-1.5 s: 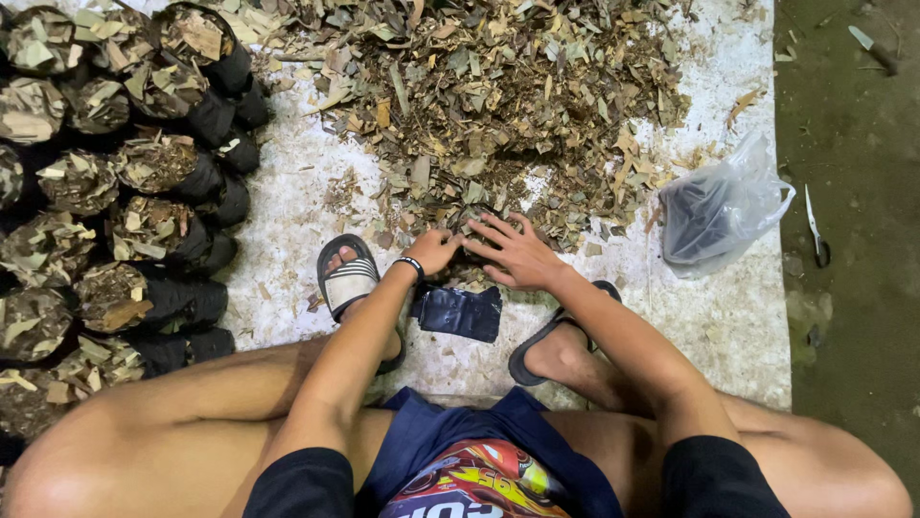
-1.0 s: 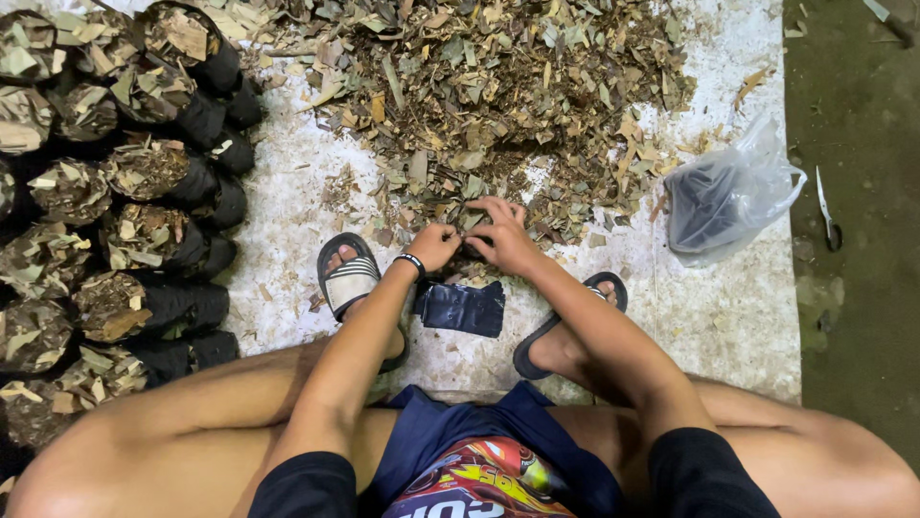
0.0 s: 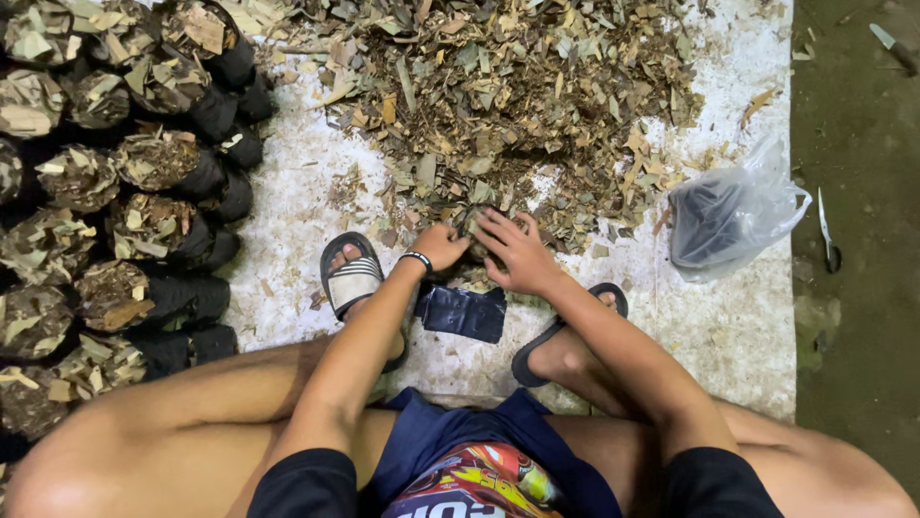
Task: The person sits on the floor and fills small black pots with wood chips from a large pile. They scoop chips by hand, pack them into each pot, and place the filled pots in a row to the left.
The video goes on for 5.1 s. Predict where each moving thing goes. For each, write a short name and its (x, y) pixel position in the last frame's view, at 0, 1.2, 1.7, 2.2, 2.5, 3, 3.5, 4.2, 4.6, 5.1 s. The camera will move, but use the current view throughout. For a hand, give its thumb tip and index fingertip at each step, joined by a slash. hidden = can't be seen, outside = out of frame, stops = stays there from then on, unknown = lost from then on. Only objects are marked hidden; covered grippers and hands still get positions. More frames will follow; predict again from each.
small black plastic pot filled with wood chips: (476, 237) (489, 231) (437, 109) (293, 60) (273, 50) (290, 55) stops
small black plastic bag pot: (463, 312) (463, 312) (463, 312) (463, 312) (463, 312) (463, 312) (454, 270) (508, 224) (542, 130) (502, 158)
left hand: (466, 241)/(455, 246) (483, 258)/(475, 210) (437, 148)/(416, 85) (385, 56)/(381, 58) (370, 51)/(369, 52) (385, 69)/(389, 76) (472, 67)/(458, 24) (553, 83)/(534, 50) (515, 146)/(513, 145) (499, 151)/(498, 145)
right hand: (488, 264)/(475, 231) (485, 262)/(513, 226) (438, 146)/(477, 99) (306, 100)/(328, 51) (287, 91)/(305, 36) (403, 257)/(383, 229) (470, 295)/(467, 275) (510, 196)/(500, 189) (569, 131)/(578, 124) (538, 140)/(526, 137)

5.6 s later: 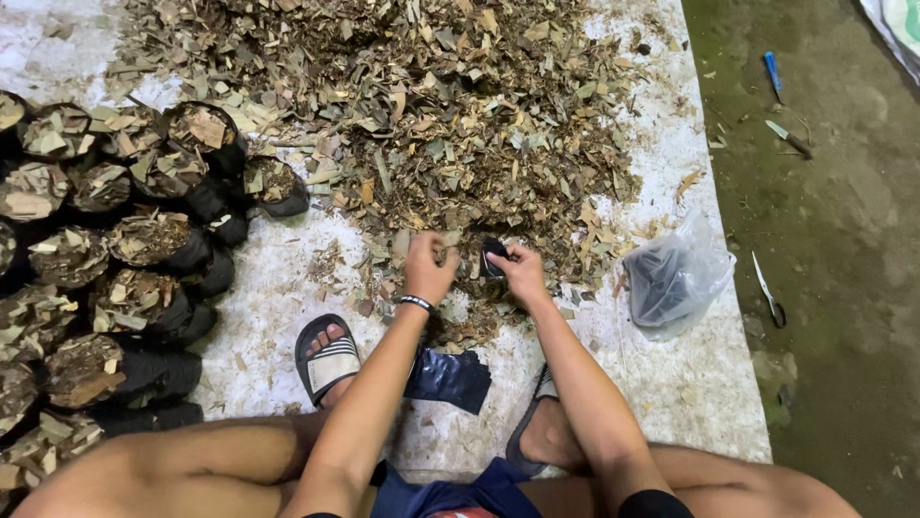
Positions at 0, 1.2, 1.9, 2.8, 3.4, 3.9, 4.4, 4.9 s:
small black plastic bag pot: (493, 259) (471, 259) (468, 270) (463, 279) (488, 305) (450, 235) (425, 209) (430, 215)
left hand: (458, 252)/(443, 241) (437, 259)/(439, 249) (441, 270)/(439, 248) (433, 284)/(433, 274) (468, 303)/(481, 296) (425, 247)/(437, 236) (411, 229)/(415, 211) (417, 237)/(420, 218)
right hand: (492, 257)/(498, 263) (510, 265)/(513, 263) (490, 278)/(503, 258) (494, 289)/(499, 270) (511, 294)/(511, 287) (480, 291)/(482, 277) (432, 317)/(426, 296) (448, 333)/(441, 308)

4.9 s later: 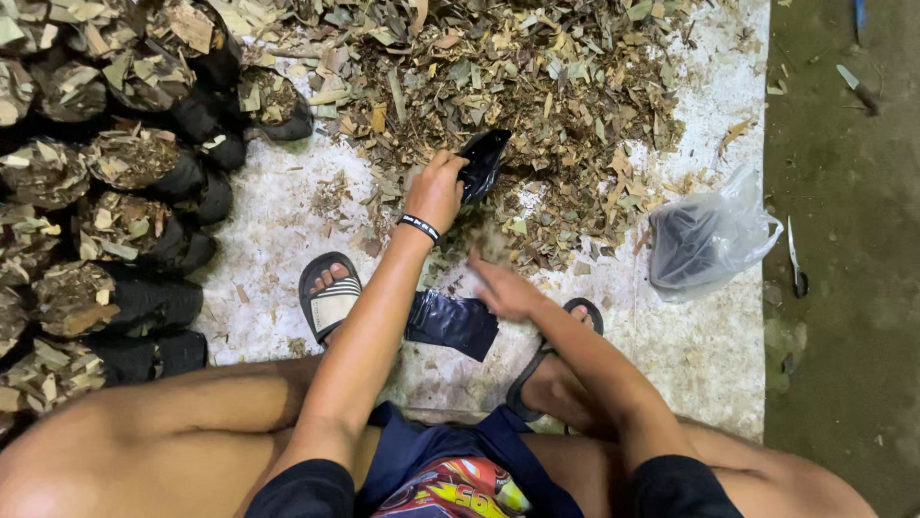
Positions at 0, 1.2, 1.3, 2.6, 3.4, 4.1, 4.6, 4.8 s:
small black plastic bag pot: (482, 163) (463, 164) (463, 163) (504, 215) (511, 235) stops
left hand: (460, 183)/(466, 162) (444, 183)/(448, 155) (444, 184)/(448, 156) (481, 219)/(493, 198) (502, 244)/(496, 217) (499, 240)/(501, 195) (500, 248)/(503, 206) (498, 250)/(503, 208)
right hand: (477, 287)/(471, 259) (529, 211)/(550, 174) (517, 222)/(552, 176) (532, 212)/(543, 195) (541, 206)/(554, 201) (519, 227)/(533, 203) (520, 233)/(518, 229) (517, 239)/(516, 228)

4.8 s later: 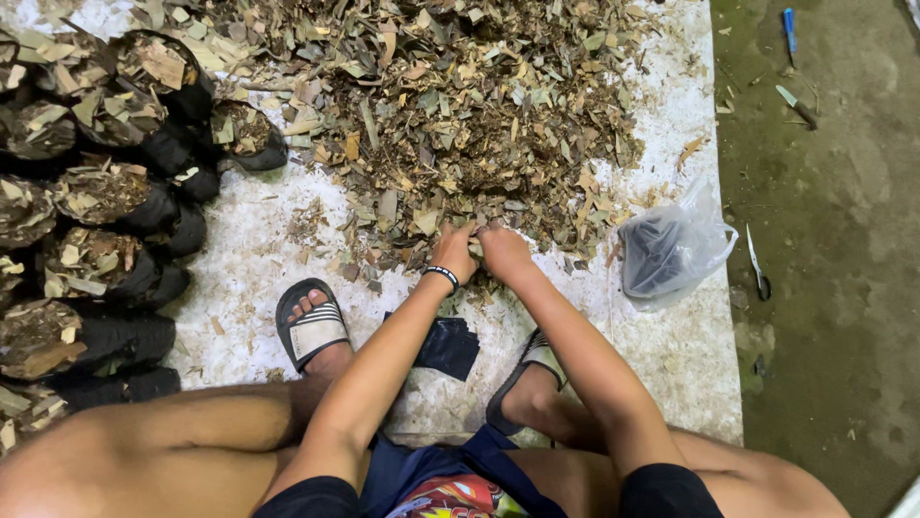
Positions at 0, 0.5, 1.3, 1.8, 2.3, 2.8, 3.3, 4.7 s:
left hand: (468, 263)/(470, 221) (470, 266)/(475, 231) (452, 265)/(456, 218) (460, 256)/(454, 224) (472, 257)/(471, 249) (451, 232)/(440, 210) (459, 249)/(447, 237) (451, 259)/(451, 228)
right hand: (486, 251)/(485, 240) (483, 256)/(483, 255) (470, 260)/(470, 260) (508, 217)/(502, 205) (470, 204)/(467, 157) (512, 217)/(505, 204) (504, 236)/(479, 191) (470, 249)/(478, 224)

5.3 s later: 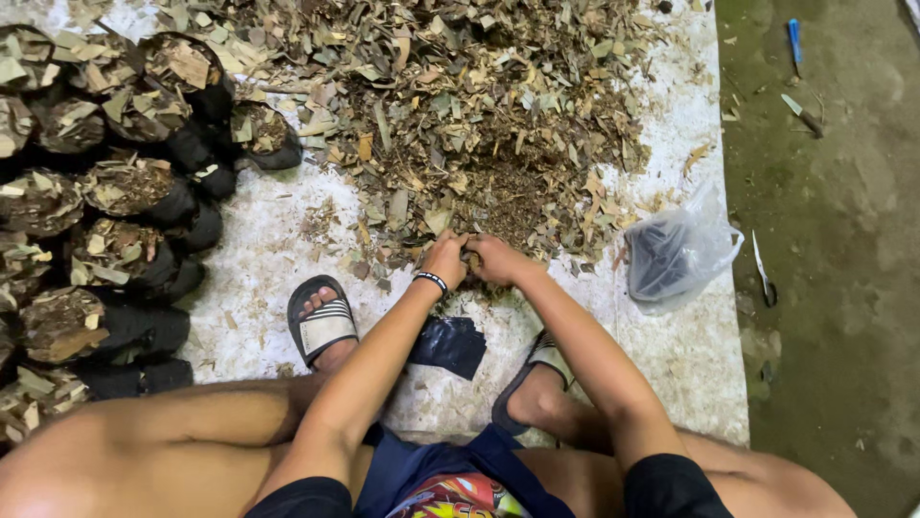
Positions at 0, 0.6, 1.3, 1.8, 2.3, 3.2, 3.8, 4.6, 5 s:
small black plastic bag pot: (470, 262) (462, 254) (468, 266) (468, 273) (455, 279) (451, 275) (465, 279) stops
left hand: (458, 262)/(468, 233) (450, 262)/(459, 232) (456, 270)/(437, 267) (448, 257)/(438, 261) (443, 276)/(430, 284) (444, 256)/(437, 254) (447, 262)/(450, 259) (454, 280)/(438, 300) (456, 266)/(434, 264)
right hand: (481, 268)/(464, 245) (471, 267)/(470, 266) (486, 255)/(489, 240) (489, 271)/(499, 279) (474, 312)/(452, 286) (468, 280)/(459, 247) (446, 319)/(450, 285) (490, 268)/(495, 268) (483, 295)/(490, 303)

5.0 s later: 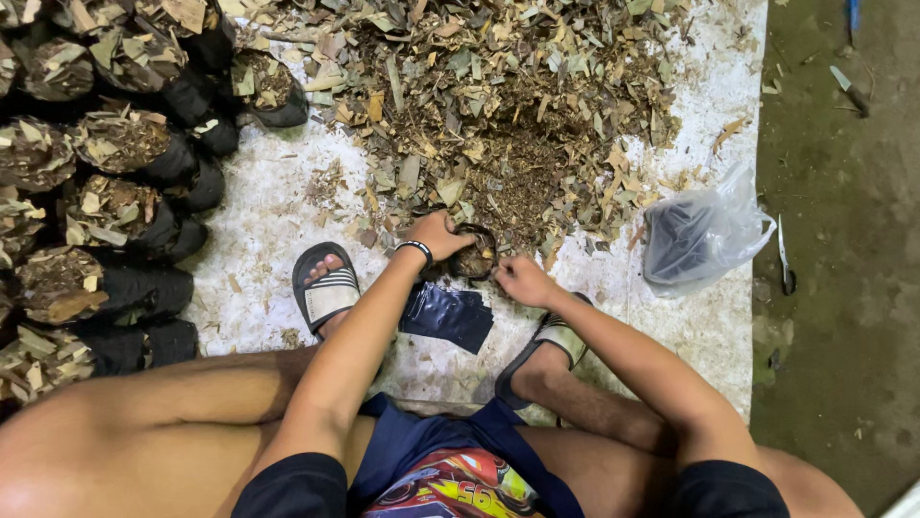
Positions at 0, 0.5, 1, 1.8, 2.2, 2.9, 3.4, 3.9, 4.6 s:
left hand: (469, 240)/(446, 236) (451, 254)/(438, 254) (452, 254)/(442, 251) (454, 252)/(467, 228) (453, 245)/(469, 223) (448, 240)/(455, 225) (448, 244)/(465, 217) (449, 241)/(463, 224) (454, 246)/(465, 225)
right hand: (496, 272)/(502, 279) (482, 292)/(457, 257) (471, 284)/(463, 255) (507, 261)/(506, 196) (525, 249)/(505, 230) (479, 259)/(461, 237) (479, 265)/(460, 239) (471, 257)/(467, 249) (478, 285)/(462, 249)

